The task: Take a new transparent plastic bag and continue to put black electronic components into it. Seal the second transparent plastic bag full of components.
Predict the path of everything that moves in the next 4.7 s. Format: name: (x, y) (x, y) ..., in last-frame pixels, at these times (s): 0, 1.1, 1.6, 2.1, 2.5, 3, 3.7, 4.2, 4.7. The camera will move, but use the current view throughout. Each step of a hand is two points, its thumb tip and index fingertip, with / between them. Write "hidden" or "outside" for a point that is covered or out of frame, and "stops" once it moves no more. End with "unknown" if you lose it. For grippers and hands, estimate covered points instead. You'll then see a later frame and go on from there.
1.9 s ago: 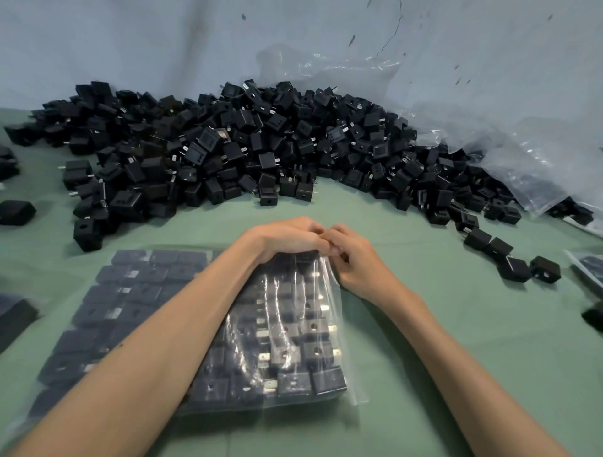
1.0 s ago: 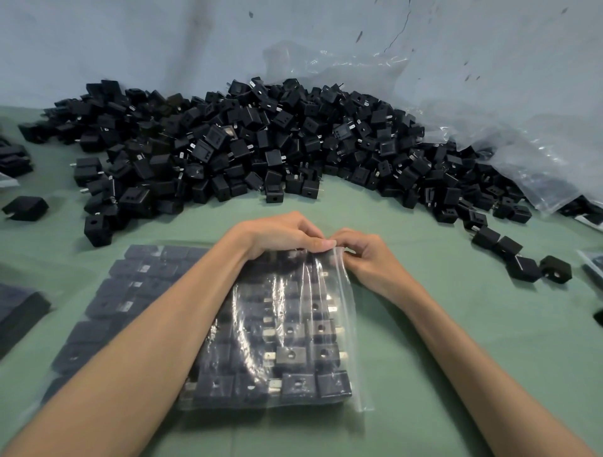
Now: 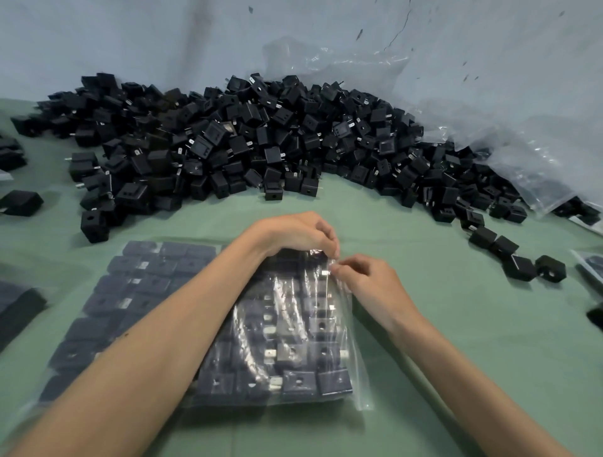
transparent plastic bag full of black components: (209, 326) (208, 327) (207, 326) (213, 320) (264, 327) (315, 351) (307, 362) (312, 361) (312, 367)
left hand: (335, 254)/(336, 257) (339, 250)/(341, 258) (344, 254)/(327, 267) (325, 239)/(315, 246) (283, 206)/(278, 214) (264, 229)/(262, 234) (278, 242)/(271, 248) (285, 237)/(276, 232) (274, 237)/(266, 248)
right hand: (333, 264)/(328, 270) (332, 251)/(340, 275) (326, 264)/(328, 270) (334, 281)/(329, 307) (365, 239)/(362, 249) (347, 231)/(351, 245) (337, 246)/(336, 252) (344, 253)/(351, 261) (334, 255)/(360, 259)

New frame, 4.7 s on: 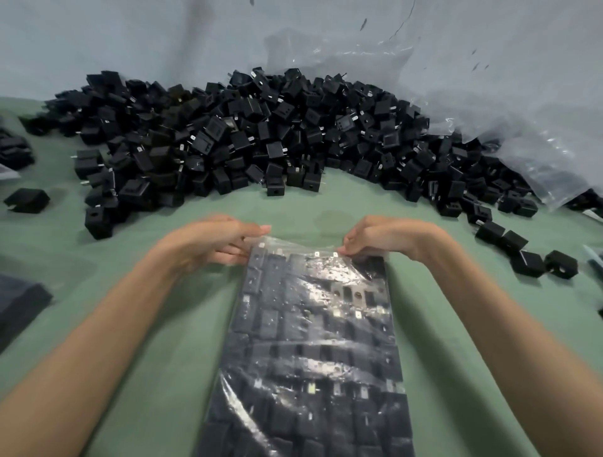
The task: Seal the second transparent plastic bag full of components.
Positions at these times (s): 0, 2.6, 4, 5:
transparent plastic bag full of black components: (313, 363) (315, 230) (303, 343) (303, 345)
left hand: (274, 233)/(267, 244) outside/(243, 50) (268, 231)/(268, 235) (248, 242)/(246, 243)
right hand: (336, 251)/(362, 255) (476, 19)/(443, 78) (291, 232)/(288, 237) (323, 235)/(312, 242)

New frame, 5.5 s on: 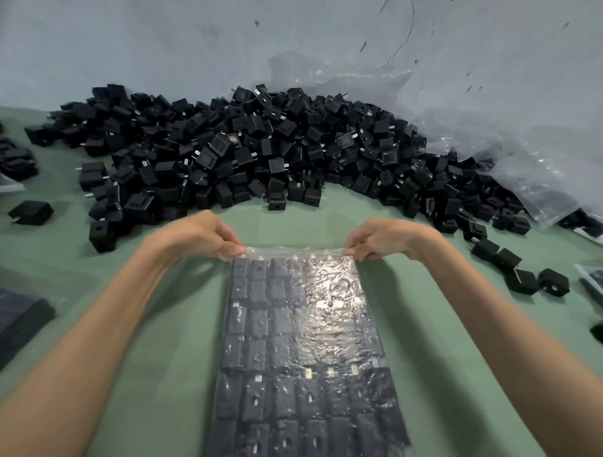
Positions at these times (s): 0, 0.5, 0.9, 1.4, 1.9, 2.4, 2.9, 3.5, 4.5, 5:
transparent plastic bag full of black components: (303, 360) (303, 359) (301, 360) (304, 360) (306, 364) (302, 364) (263, 363) (266, 354) (255, 360) (258, 361)
black plug-shaped electronic component: (277, 202) (277, 202) (277, 202) (277, 202) (277, 202) (277, 202) (275, 198) (307, 248) (287, 274) (275, 297)
left hand: (247, 252)/(244, 256) (239, 253)/(237, 259) (248, 251)/(245, 257) (277, 250)/(267, 259) (273, 256)/(266, 260) (293, 235)/(277, 252) (303, 240)/(293, 253) (303, 213)/(297, 228) (289, 210)/(285, 227) (296, 209)/(291, 226)
right hand: (346, 256)/(342, 259) (348, 252)/(349, 259) (358, 255)/(348, 258) (307, 248)/(314, 248) (305, 256)/(309, 250) (296, 238)/(297, 246) (263, 208)/(275, 199) (303, 247)/(285, 233) (287, 252)/(273, 248) (290, 253)/(263, 266)

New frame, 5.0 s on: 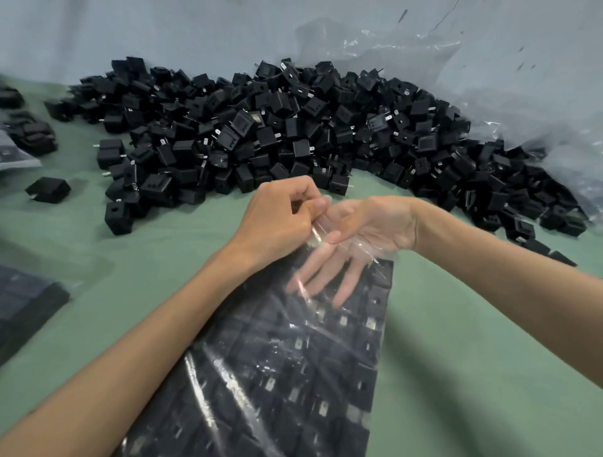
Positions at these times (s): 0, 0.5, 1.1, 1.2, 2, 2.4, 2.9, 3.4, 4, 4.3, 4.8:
transparent plastic bag full of black components: (278, 363) (276, 356) (282, 358) (285, 357) (291, 362) (284, 356) (286, 355) (298, 360) stops
left hand: (325, 198)/(319, 217) (314, 201)/(306, 220) (314, 199)/(307, 218) (310, 204)/(309, 219) (342, 186)/(338, 208) (335, 203)/(324, 220) (282, 218)/(266, 229) (266, 244)/(263, 244) (302, 253)/(297, 252) (297, 246)/(291, 247) (279, 241)/(263, 247)
right hand: (319, 248)/(288, 260) (297, 319)/(319, 298) (308, 162)/(306, 228) (292, 200)/(313, 241) (356, 250)/(305, 280) (315, 244)/(317, 258) (339, 245)/(357, 261) (314, 244)/(315, 255) (306, 241)/(297, 243) (303, 243)/(301, 246) (349, 249)/(343, 253)

